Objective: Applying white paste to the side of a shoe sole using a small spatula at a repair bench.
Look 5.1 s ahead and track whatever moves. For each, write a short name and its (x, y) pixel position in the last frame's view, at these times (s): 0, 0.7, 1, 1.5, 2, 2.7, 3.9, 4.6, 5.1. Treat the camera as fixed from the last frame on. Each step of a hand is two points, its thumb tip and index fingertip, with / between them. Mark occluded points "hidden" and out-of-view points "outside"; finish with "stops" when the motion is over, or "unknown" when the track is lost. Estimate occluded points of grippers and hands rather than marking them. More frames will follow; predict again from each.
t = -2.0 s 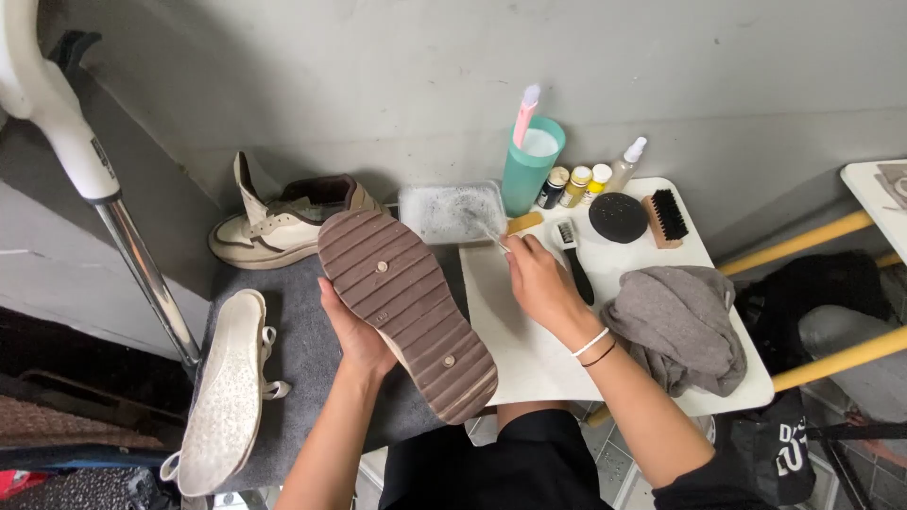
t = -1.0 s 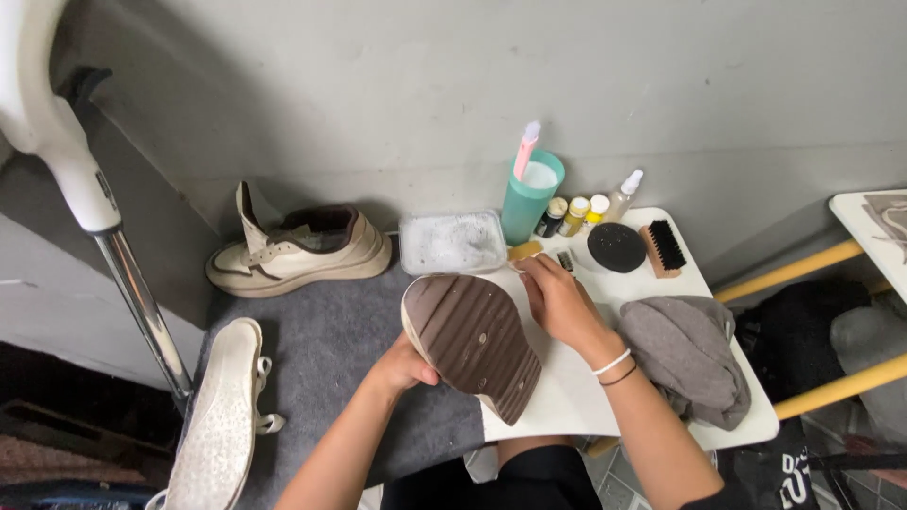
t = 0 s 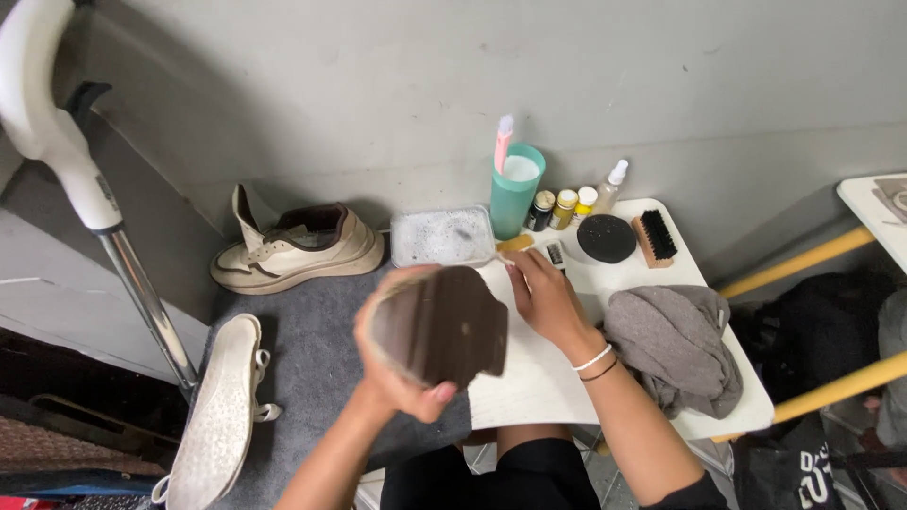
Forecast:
beige shoe with brown ridged sole: (439, 327) (398, 367) (365, 366) (355, 353) (383, 313) (436, 302) (388, 262) stops
clear toothbrush: (503, 259) (488, 248) (486, 254) (492, 245) (484, 259) (493, 261) (484, 194) (435, 248) (430, 252)
left hand: (450, 383)/(434, 276) (413, 389)/(382, 326) (411, 408)/(279, 349) (395, 401)/(322, 309) (345, 369)/(385, 263) (418, 344)/(456, 263) (420, 304)/(394, 229) (407, 286)/(396, 219) (405, 286)/(397, 220)
right hand: (512, 270)/(502, 255) (510, 270)/(498, 255) (511, 278)/(496, 263) (516, 266)/(501, 251) (508, 280)/(496, 272) (515, 268)/(503, 260) (513, 212)/(493, 197) (472, 254)/(445, 240) (467, 260)/(442, 248)

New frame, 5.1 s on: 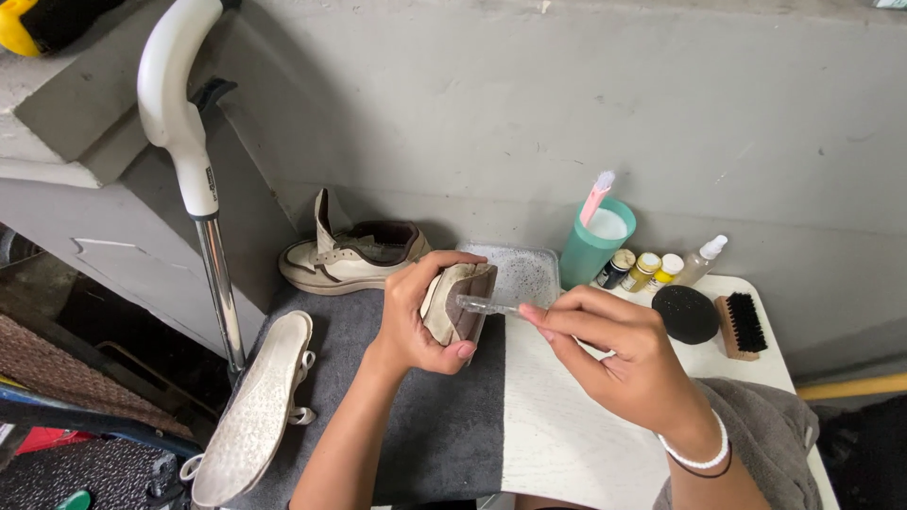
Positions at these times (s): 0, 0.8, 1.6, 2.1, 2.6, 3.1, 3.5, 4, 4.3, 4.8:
left hand: (475, 343)/(476, 266) (482, 348)/(481, 266) (489, 355)/(486, 269) stops
right hand: (545, 328)/(522, 310) (551, 324)/(532, 305) (554, 331)/(534, 312) (552, 336)/(532, 317) (559, 323)/(541, 303) (545, 337)/(531, 317) (551, 327)/(534, 310) (546, 334)/(531, 313) (558, 322)/(540, 305) (549, 333)/(536, 320)

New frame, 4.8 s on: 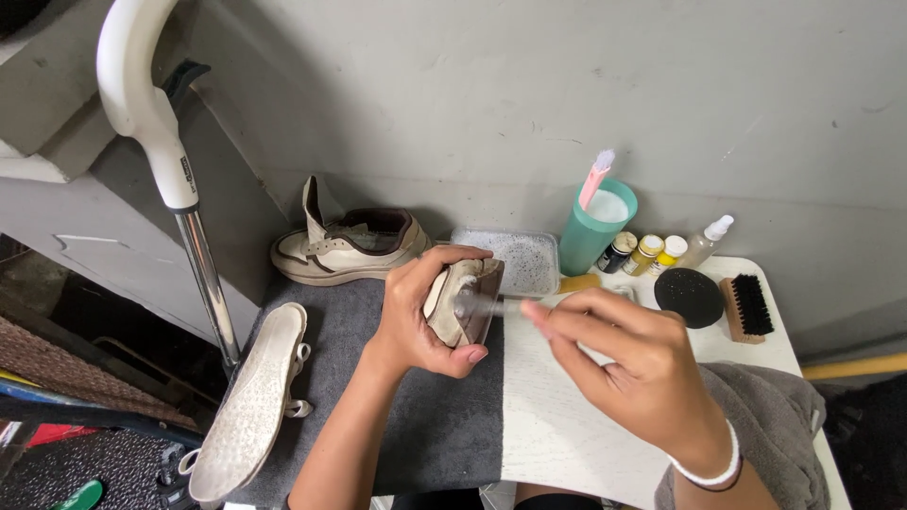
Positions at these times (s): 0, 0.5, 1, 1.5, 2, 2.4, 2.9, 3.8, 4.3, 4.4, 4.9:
left hand: (484, 351)/(480, 258) (488, 355)/(482, 263) (484, 348)/(480, 256) (479, 344)/(478, 255) (426, 341)/(472, 256) (419, 336)/(470, 255) (414, 331)/(466, 254) (414, 337)/(463, 260) (410, 329)/(458, 257) (410, 332)/(458, 257) (417, 337)/(461, 261)

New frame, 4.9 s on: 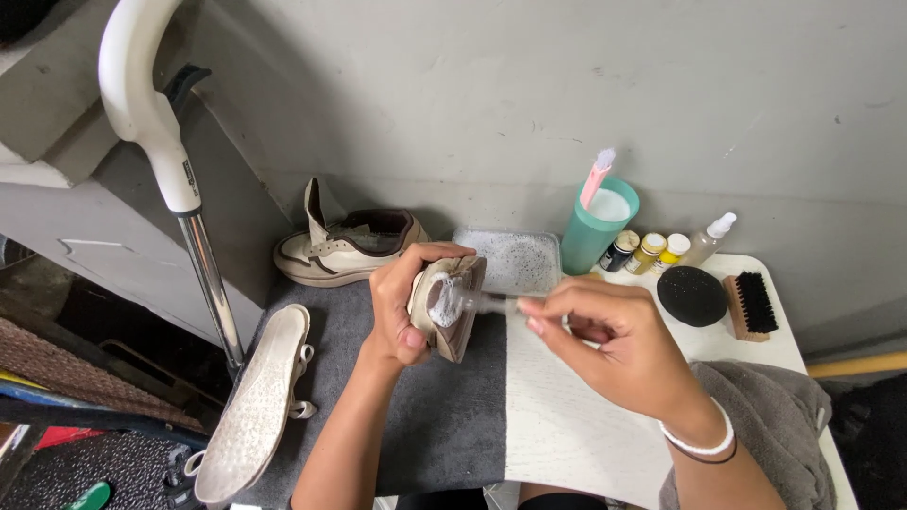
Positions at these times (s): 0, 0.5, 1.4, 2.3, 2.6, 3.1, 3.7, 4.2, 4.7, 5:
clear toothbrush: (505, 305) (505, 293) (498, 317) (498, 333) (510, 291) (514, 292) (516, 315) (517, 317) (518, 318) (518, 306)
left hand: (416, 339)/(461, 261) (415, 336)/(461, 259) (411, 333)/(458, 258) (411, 336)/(458, 257) (415, 317)/(461, 256) (422, 323)/(463, 260) (438, 331)/(470, 263) (442, 336)/(474, 266) stops
right hand: (533, 324)/(520, 316) (535, 313)/(523, 305) (527, 329)/(517, 322) (525, 341)/(514, 336) (536, 312)/(526, 307) (540, 311)/(537, 310) (547, 332)/(541, 326) (550, 331)/(546, 325) (548, 333)/(544, 323) (550, 320)/(550, 320)

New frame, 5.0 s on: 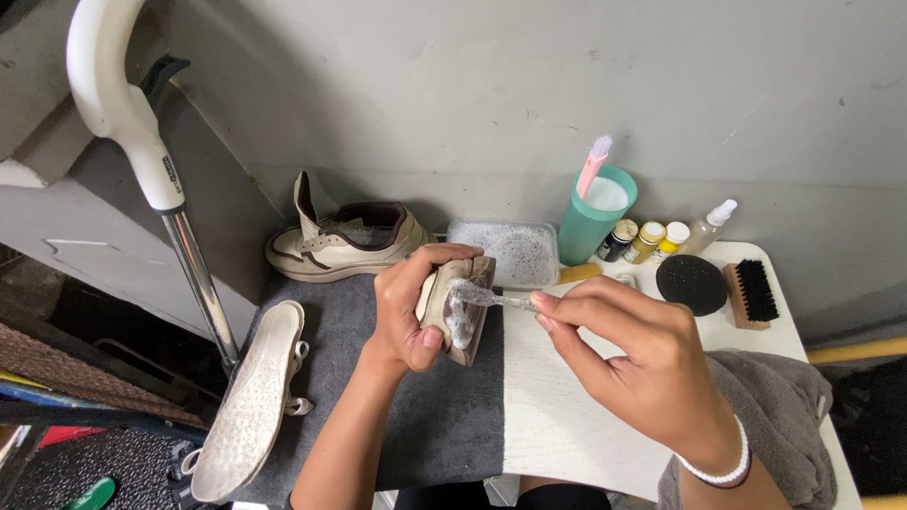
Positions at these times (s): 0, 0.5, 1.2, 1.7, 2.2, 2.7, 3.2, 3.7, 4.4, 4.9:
beige shoe with brown ridged sole: (458, 306) (457, 306) (458, 307) (457, 304) (450, 300) (447, 297) (444, 296) (438, 292) stops
clear toothbrush: (512, 302) (508, 313) (507, 313) (511, 299) (510, 299) (507, 301) (499, 313) (494, 301) (487, 305) (486, 298)
left hand: (438, 335)/(469, 259) (435, 333)/(468, 260) (437, 334)/(470, 259) (433, 330)/(467, 257) (426, 323)/(463, 253) (420, 321)/(460, 252) (416, 318)/(454, 253) (409, 313)/(450, 246) stops
right hand: (545, 316)/(545, 316) (536, 330)/(536, 325) (535, 329)/(533, 321) (540, 318)/(537, 316) (532, 314)/(532, 319) (530, 320)/(530, 325) (523, 326)/(514, 318) (513, 315)/(506, 306) (508, 311)/(503, 315) (505, 308)/(507, 317)

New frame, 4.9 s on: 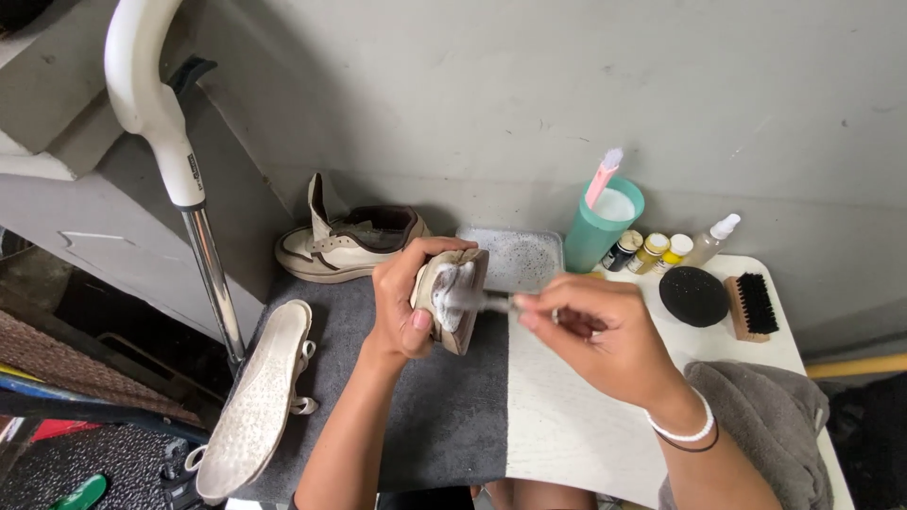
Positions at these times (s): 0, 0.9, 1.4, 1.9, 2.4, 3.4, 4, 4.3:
beige shoe with brown ridged sole: (452, 297) (451, 298) (452, 300) (462, 310) (467, 312) (473, 313) (460, 306) (456, 301)
clear toothbrush: (503, 303) (506, 312) (522, 283) (520, 303) (521, 304) (525, 318) (521, 302) (520, 288)
left hand: (427, 319)/(464, 248) (426, 316)/(464, 250) (429, 321)/(467, 253) (442, 337)/(476, 262) (445, 331)/(481, 263) (452, 336)/(486, 268) (436, 324)/(475, 260) (432, 322)/(469, 255)
right hand: (522, 313)/(524, 322) (527, 319)/(526, 328) (543, 295)/(537, 302) (543, 316)/(544, 336) (549, 327)/(544, 315) (550, 334)/(545, 325) (543, 323)/(538, 307) (546, 303)/(537, 304)

